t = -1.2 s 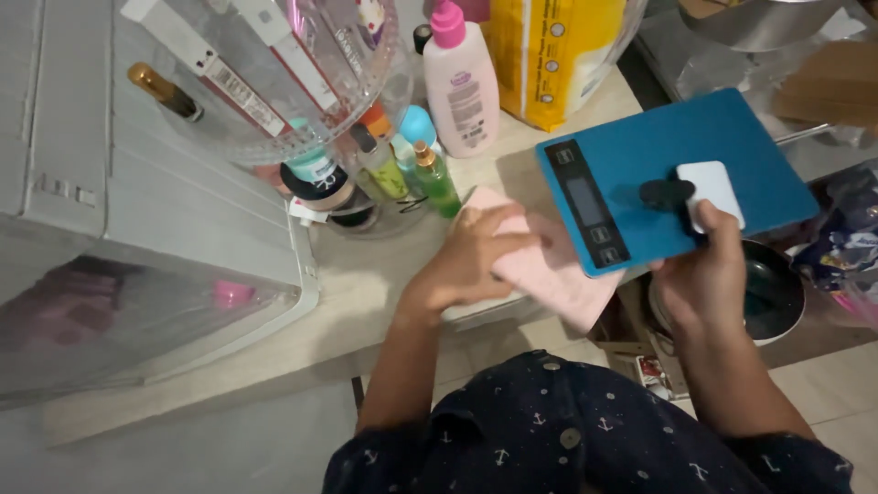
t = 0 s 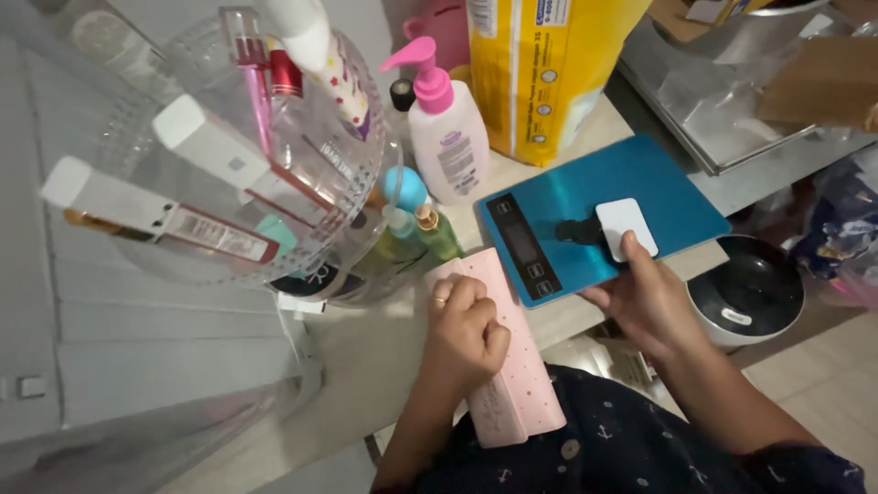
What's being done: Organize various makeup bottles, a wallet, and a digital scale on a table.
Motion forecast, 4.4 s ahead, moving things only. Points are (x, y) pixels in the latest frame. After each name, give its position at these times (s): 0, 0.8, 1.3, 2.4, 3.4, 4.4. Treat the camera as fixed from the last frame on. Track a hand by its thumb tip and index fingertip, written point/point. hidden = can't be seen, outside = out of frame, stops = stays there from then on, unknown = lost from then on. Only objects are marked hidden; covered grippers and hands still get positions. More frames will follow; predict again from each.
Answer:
pink wallet: (497, 349) (510, 348) (499, 342) (590, 338) (672, 196) (670, 199)
white square gadget with black clip: (616, 228) (613, 230) (613, 230) (613, 230) (600, 235) (574, 234)
left hand: (493, 323)/(486, 330) (488, 318)/(487, 326) (548, 287)/(534, 294) (552, 245)/(540, 253) (587, 252)/(566, 235) (691, 361)/(678, 358)
right hand: (631, 233)/(594, 229) (666, 294)/(624, 274) (548, 380)/(551, 326) (654, 335)/(615, 310) (738, 232)/(731, 183) (724, 346)/(752, 315)

